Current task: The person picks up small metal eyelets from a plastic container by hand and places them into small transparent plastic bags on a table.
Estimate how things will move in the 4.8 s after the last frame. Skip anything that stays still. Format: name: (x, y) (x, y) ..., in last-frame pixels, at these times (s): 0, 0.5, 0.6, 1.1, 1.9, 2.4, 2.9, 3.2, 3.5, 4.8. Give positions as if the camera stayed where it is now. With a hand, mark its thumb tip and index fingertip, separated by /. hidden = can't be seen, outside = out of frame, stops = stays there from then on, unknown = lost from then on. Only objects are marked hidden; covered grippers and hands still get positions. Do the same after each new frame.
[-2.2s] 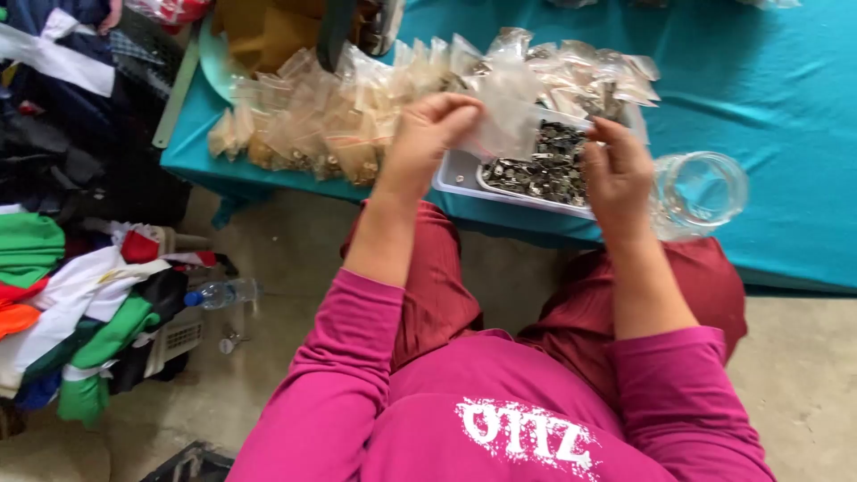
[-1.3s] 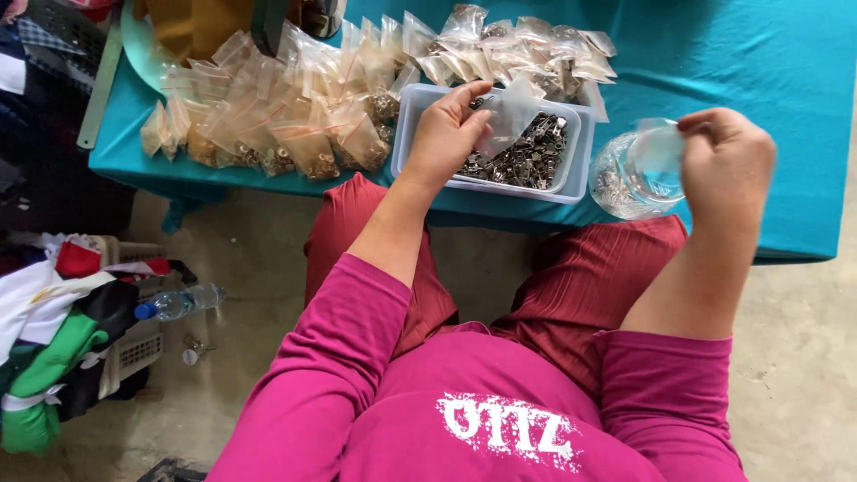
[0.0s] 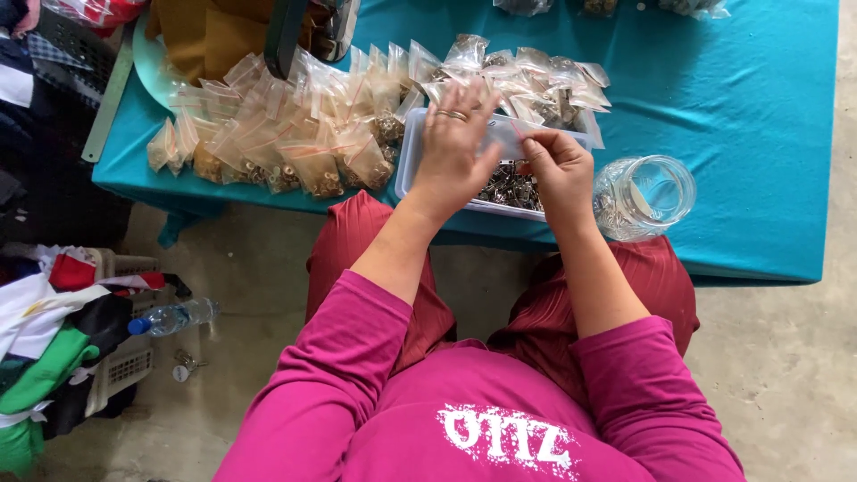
small clear zip bag: (506, 137) (511, 136) (512, 133) (502, 135) (502, 141) (504, 142) (511, 145) (507, 149) (510, 148) (474, 116)
left hand: (498, 145)/(499, 93) (512, 159)/(507, 99) (506, 146)/(500, 110) (507, 146)/(502, 151) (497, 159)/(500, 162) (496, 155)/(494, 161) (497, 152)/(490, 162) (515, 179)/(513, 115) (521, 170)/(519, 129) (499, 122)/(487, 99)
right hand: (528, 142)/(524, 140) (518, 147)/(525, 154) (519, 145)/(527, 154) (499, 158)/(509, 152) (516, 154)/(521, 167) (530, 153)/(515, 157) (511, 173)/(516, 165) (518, 167)/(510, 165) (512, 165)/(499, 167) (507, 171)/(503, 165)

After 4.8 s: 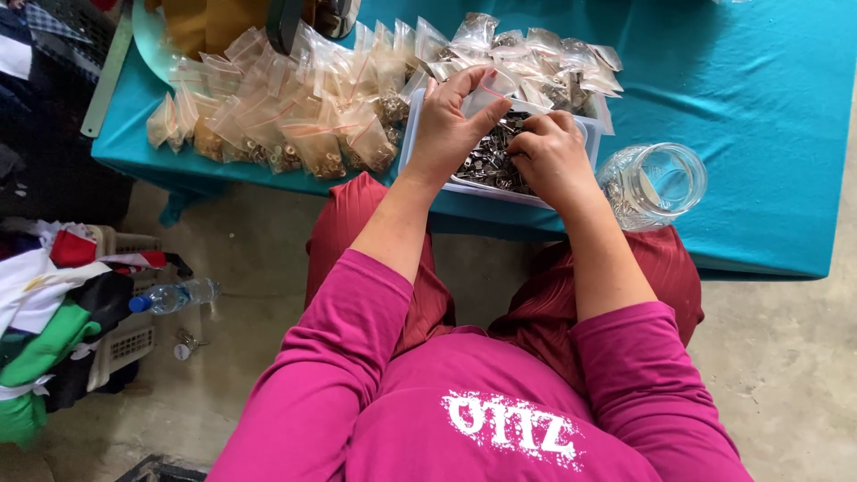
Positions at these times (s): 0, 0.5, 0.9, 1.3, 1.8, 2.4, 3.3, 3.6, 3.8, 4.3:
handful of small metal fasteners: hidden (547, 130) (575, 140) (575, 136) (575, 132) hidden hidden hidden (541, 155) (589, 143)
right hand: (515, 155)/(511, 149) (550, 131)/(546, 129) (581, 113)/(582, 115) (536, 150)/(523, 142) (598, 112)/(581, 107) (523, 176)/(525, 166) (495, 180)/(490, 168) (512, 148)/(507, 150) (537, 125)/(529, 129) (578, 108)/(577, 111)

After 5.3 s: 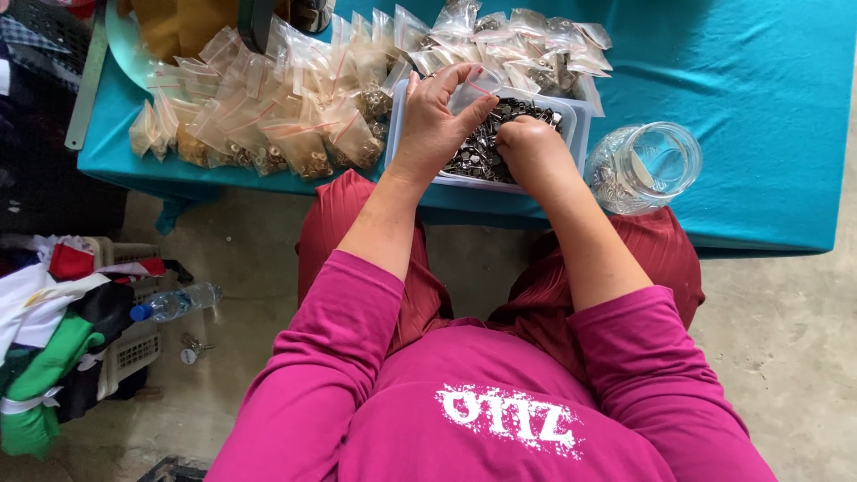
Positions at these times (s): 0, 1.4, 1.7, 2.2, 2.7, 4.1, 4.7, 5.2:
right hand: (503, 145)/(511, 151) (510, 141)/(497, 139) (508, 126)/(502, 119) (578, 80)/(571, 86) (536, 123)/(529, 122) (585, 96)/(577, 105) (544, 125)/(541, 120) (541, 144)/(545, 148)

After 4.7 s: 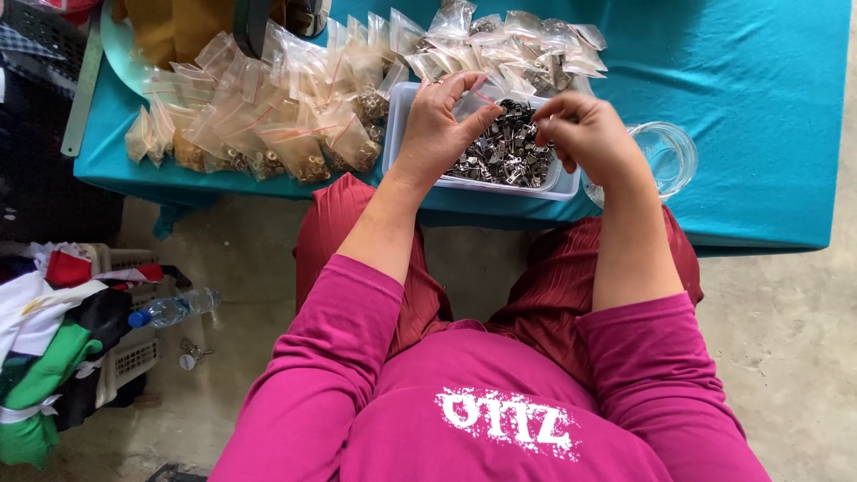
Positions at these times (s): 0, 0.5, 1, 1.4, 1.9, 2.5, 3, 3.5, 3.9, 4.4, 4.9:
small clear zip bag: (477, 100) (480, 101) (489, 114) (503, 126) (508, 130) stops
left hand: (501, 110)/(487, 82) (501, 110)/(490, 84) (509, 124)/(502, 97) (515, 143)/(510, 109) (515, 146)/(513, 112) (520, 147)/(516, 113) (527, 146)/(525, 109) stops
right hand: (539, 127)/(535, 122) (536, 145)/(540, 149) (553, 104)/(540, 95) (561, 89)/(548, 90) (537, 110)/(538, 111) (542, 103)/(531, 110) (549, 107)/(536, 104) (555, 107)/(547, 94) (539, 118)/(541, 101) (536, 125)/(532, 103) (534, 120)/(531, 100)

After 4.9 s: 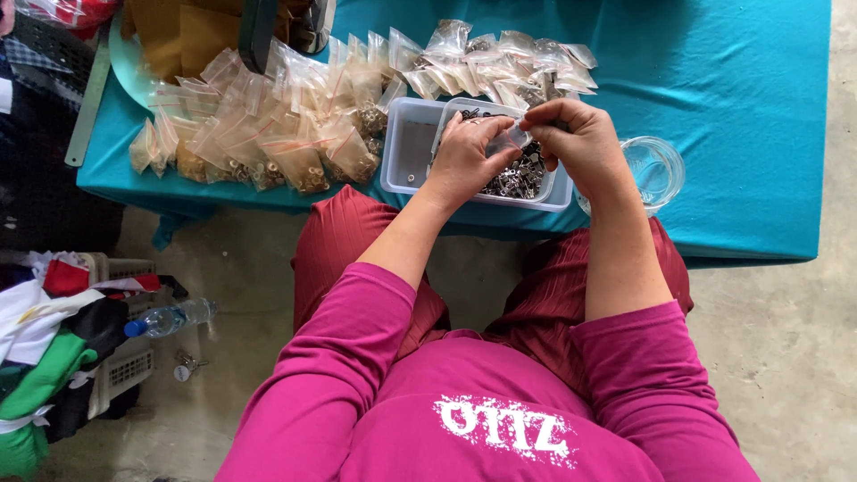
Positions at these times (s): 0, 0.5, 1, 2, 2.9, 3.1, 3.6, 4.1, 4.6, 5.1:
handful of small metal fasteners: (552, 129) (561, 133) (536, 150) hidden (544, 128) (536, 134) (546, 121) (547, 117) (544, 117) (523, 126)
right hand: (530, 133)/(527, 114) (564, 128)/(563, 101) (524, 132)/(525, 120) (534, 147)/(530, 139) (551, 131)/(551, 107) (532, 133)/(535, 121) (540, 133)/(535, 111) (539, 126)/(534, 102) (535, 125)/(535, 106) (527, 128)/(532, 111)

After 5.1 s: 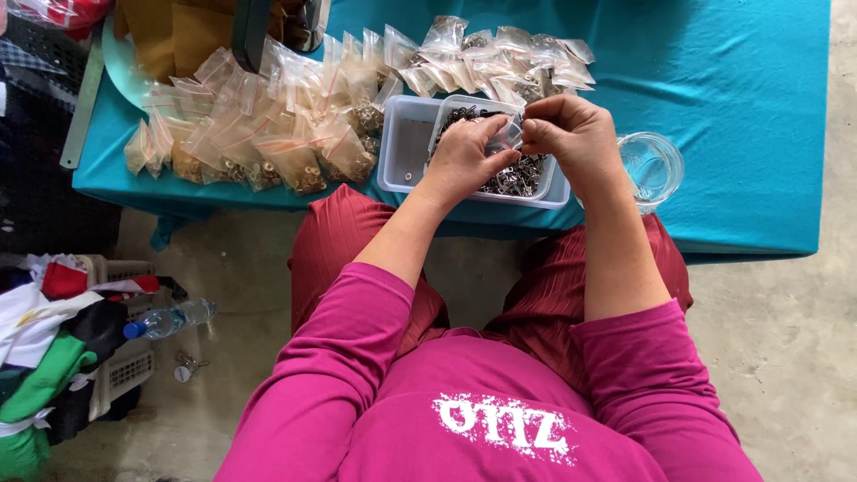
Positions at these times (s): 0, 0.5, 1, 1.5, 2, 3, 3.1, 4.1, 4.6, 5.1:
small clear zip bag: (505, 137) (506, 137) (506, 138) (506, 139) (504, 136) (481, 101) (474, 97) (466, 90) (469, 95) (463, 90)
pinch of small metal fasteners: hidden hidden hidden hidden hidden hidden hidden (549, 108) (486, 115) hidden
left hand: (518, 157)/(511, 120) (517, 157)/(511, 121) (518, 157)/(512, 121) (519, 157)/(515, 121) (520, 152)/(510, 115) (498, 115)/(487, 82) (494, 110)/(479, 77) (486, 100)/(474, 74) stops
right hand: (523, 125)/(528, 108) (524, 124)/(525, 112) (531, 126)/(527, 110) (532, 123)/(521, 110) (526, 120)/(514, 102) (534, 136)/(533, 136) (534, 142)/(532, 140) (557, 119)/(556, 92) (497, 121)/(492, 121) (498, 118)/(506, 119)

